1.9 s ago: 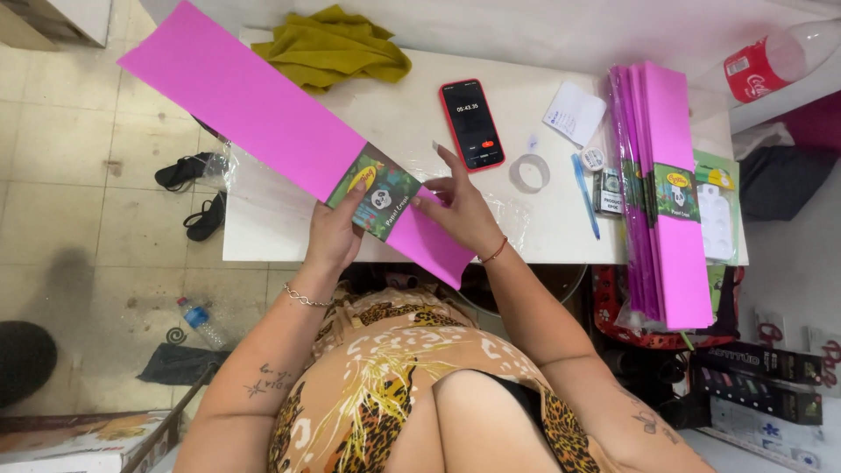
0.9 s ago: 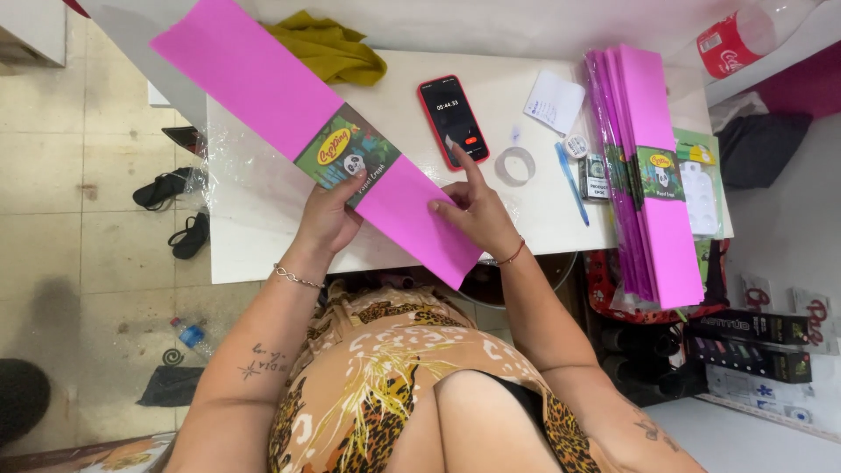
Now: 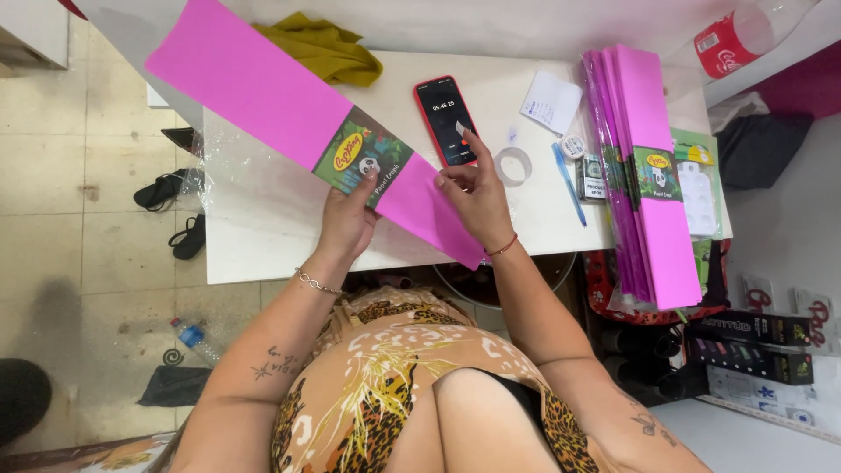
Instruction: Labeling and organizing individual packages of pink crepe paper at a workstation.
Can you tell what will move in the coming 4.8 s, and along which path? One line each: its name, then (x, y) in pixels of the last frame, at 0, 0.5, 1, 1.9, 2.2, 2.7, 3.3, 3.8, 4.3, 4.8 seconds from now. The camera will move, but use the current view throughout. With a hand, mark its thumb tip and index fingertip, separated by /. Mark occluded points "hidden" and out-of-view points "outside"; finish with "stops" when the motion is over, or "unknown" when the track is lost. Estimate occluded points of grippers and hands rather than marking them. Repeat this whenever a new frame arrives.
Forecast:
single pink crepe paper pack: (335, 142) (348, 140) (367, 144) (672, 173) (657, 172) (658, 174) hidden hidden hidden hidden
stack of pink crepe paper packs: (652, 175) (652, 175) (652, 175) (652, 175) (652, 175) (661, 174) (640, 178) (610, 187) (412, 193) (330, 179)
left hand: (373, 168)/(374, 159) (395, 183)/(393, 168) (396, 187)/(399, 172) (651, 231)/(639, 195) (636, 201)/(607, 180) (654, 218)/(617, 198) (630, 222)/(600, 211) (585, 190)/(595, 180) (403, 176)/(400, 167) (307, 160)/(316, 159)
right hand: (438, 180)/(464, 132) (384, 170)/(390, 165) (425, 169)/(440, 149) (696, 257)/(705, 239) (673, 244)/(684, 232) (657, 245)/(669, 232) (643, 249)/(663, 223) (611, 277)/(644, 230) (458, 282)/(484, 224) (438, 280)/(440, 255)

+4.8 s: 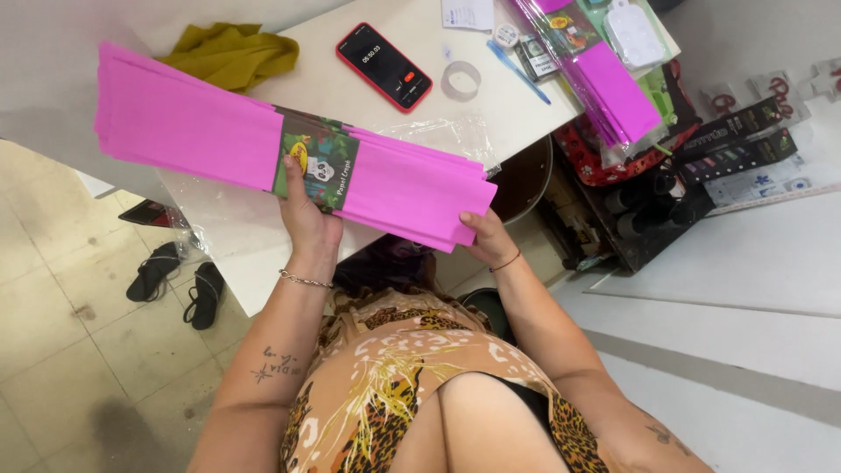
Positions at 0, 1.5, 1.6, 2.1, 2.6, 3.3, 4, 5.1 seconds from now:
stack of pink crepe paper packs: (313, 160) (341, 168) (340, 174) (339, 186) (252, 189) outside outside outside
clear plastic sleeve: (328, 184) (328, 184) (328, 184) (328, 184) (328, 184) (328, 184) (348, 183) (342, 177)
left hand: (283, 154)/(288, 153) (208, 230)/(150, 209) (220, 232)/(151, 215) (116, 254)/(122, 231) outside/(12, 284) (21, 301)/(26, 291) outside outside
right hand: (454, 203)/(443, 182) (463, 158)/(462, 119) (461, 171)/(462, 124) (463, 158)/(457, 127) (391, 167)/(380, 139) (199, 225)/(213, 197) (196, 245)/(215, 230) (196, 228)/(209, 224)

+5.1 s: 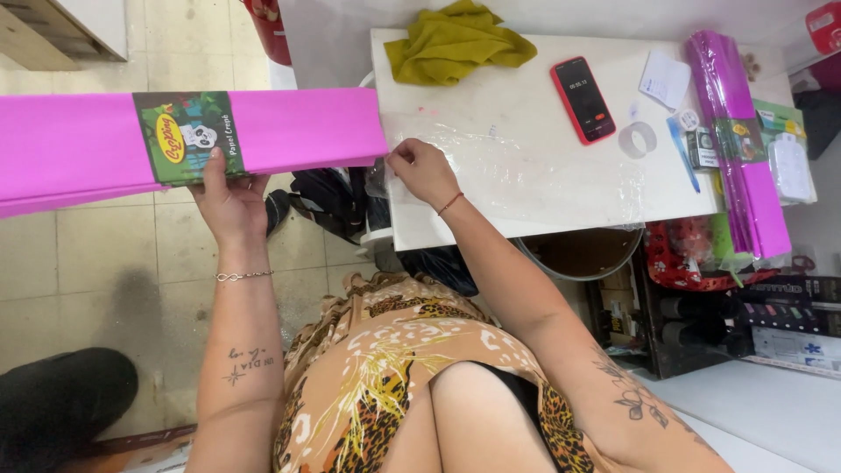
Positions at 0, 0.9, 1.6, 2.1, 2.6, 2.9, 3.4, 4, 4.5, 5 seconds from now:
stack of pink crepe paper packs: (188, 137) (201, 129) (226, 130) (240, 133) (257, 131) (242, 129) (241, 124) (249, 123) (259, 124) (260, 124)
clear plastic sleeve: (515, 173) (519, 166) (527, 169) (526, 167) (527, 166) (527, 163) (526, 156) (527, 159) (525, 161) (527, 168)
left hand: (214, 147)/(198, 156) (232, 144)/(211, 149) (246, 150)/(232, 154) (256, 150)/(241, 154) (274, 147)/(260, 149) (258, 143)/(244, 147) (263, 137)/(247, 144) (272, 136)/(251, 140) (279, 134)/(259, 140) (278, 138)/(261, 143)
right hand: (390, 159)/(392, 160) (396, 141)/(396, 146) (415, 122)/(413, 142) (402, 127)/(416, 132) (407, 118)/(404, 118) (423, 177)/(427, 154) (417, 186)/(427, 183) (411, 164)/(418, 165) (416, 157)/(420, 156) (433, 107)/(441, 116)

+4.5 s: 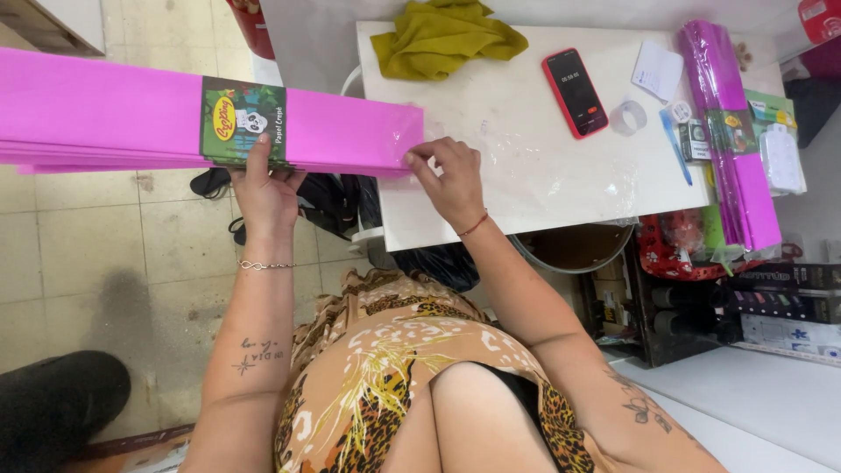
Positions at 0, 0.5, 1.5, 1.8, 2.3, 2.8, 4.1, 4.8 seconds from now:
stack of pink crepe paper packs: (242, 124) (244, 124) (248, 127) (257, 125) (265, 126) (273, 125) (277, 122) (282, 121)
clear plastic sleeve: (518, 158) (520, 164) (522, 168) (523, 165) (524, 167) stops
left hand: (263, 134)/(243, 140) (263, 139)/(246, 143) (268, 136)/(250, 141) (276, 135)/(260, 139) (283, 136)/(267, 138) (289, 136)/(271, 138) (292, 132)/(274, 137) (299, 139)/(284, 132)
right hand: (406, 156)/(411, 155) (423, 103)/(431, 111) (410, 192)/(417, 142) (411, 167)/(398, 142) (399, 159)/(415, 120) (416, 121)/(426, 123) (439, 127)/(444, 131) (412, 85)/(412, 108)

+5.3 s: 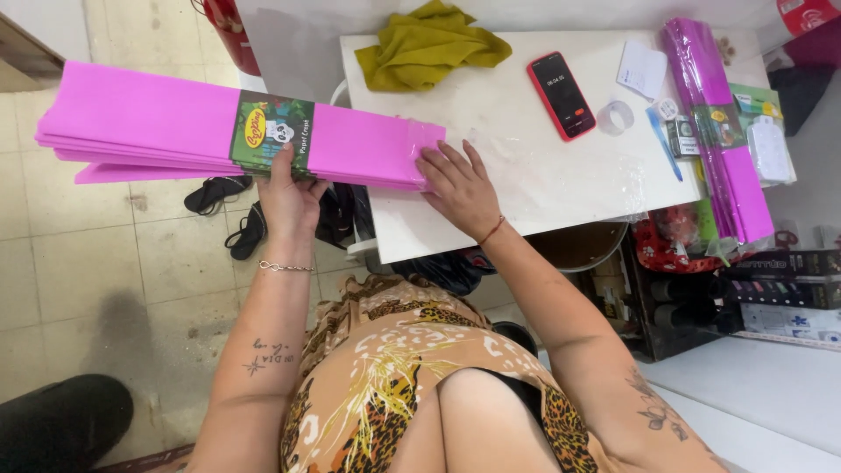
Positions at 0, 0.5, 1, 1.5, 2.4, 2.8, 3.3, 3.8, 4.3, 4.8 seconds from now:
stack of pink crepe paper packs: (269, 134) (286, 138) (377, 142) (392, 173) (395, 170) (400, 170) (393, 172) (407, 170) stops
clear plastic sleeve: (523, 171) (526, 170) (583, 180) (600, 178) (603, 180) (605, 180) (608, 180) (603, 177) (595, 177) (605, 174)
left hand: (285, 143)/(274, 150) (300, 144)/(295, 151) (384, 171)/(369, 140) (439, 220)/(450, 174) (492, 195)/(494, 183) (496, 192)/(506, 179) (490, 204)/(500, 192) (371, 149)/(368, 128) (459, 191)/(450, 185) (496, 213)/(488, 215)
right hand: (422, 188)/(413, 157) (416, 168)/(405, 151) (491, 168)/(482, 146) (491, 173)/(490, 151) (524, 205)/(528, 198) (509, 192)/(520, 196) (519, 202)/(522, 206) (502, 184)/(520, 174) (519, 154)/(523, 131) (502, 166)/(499, 151)

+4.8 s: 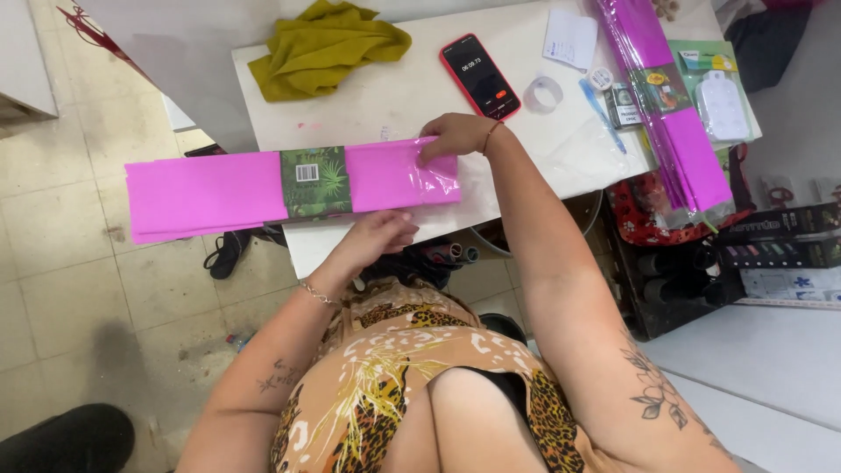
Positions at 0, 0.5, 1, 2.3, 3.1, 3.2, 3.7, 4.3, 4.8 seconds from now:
stack of pink crepe paper packs: (313, 183) (353, 187) (373, 180) (390, 177) (399, 177) (417, 176) (464, 174) (470, 190) (447, 202)
clear plastic sleeve: (526, 160) (543, 164) (537, 157) (522, 166) (522, 166) (518, 165) (485, 173) (454, 188) (427, 200)
left hand: (407, 216)/(410, 217) (400, 186)/(378, 139) (424, 182)/(414, 157) (375, 189)/(386, 159) (334, 195)/(343, 165) (352, 196)/(359, 166) (311, 196)/(310, 159) (313, 187)/(314, 177) (251, 146)/(259, 161)
right hand: (414, 166)/(418, 148) (470, 169)/(469, 154) (455, 177)/(439, 152) (448, 190)/(447, 157) (410, 193)/(407, 157) (388, 194)/(384, 161) (355, 189)/(354, 161) (302, 198)/(305, 162) (428, 206)/(444, 180)

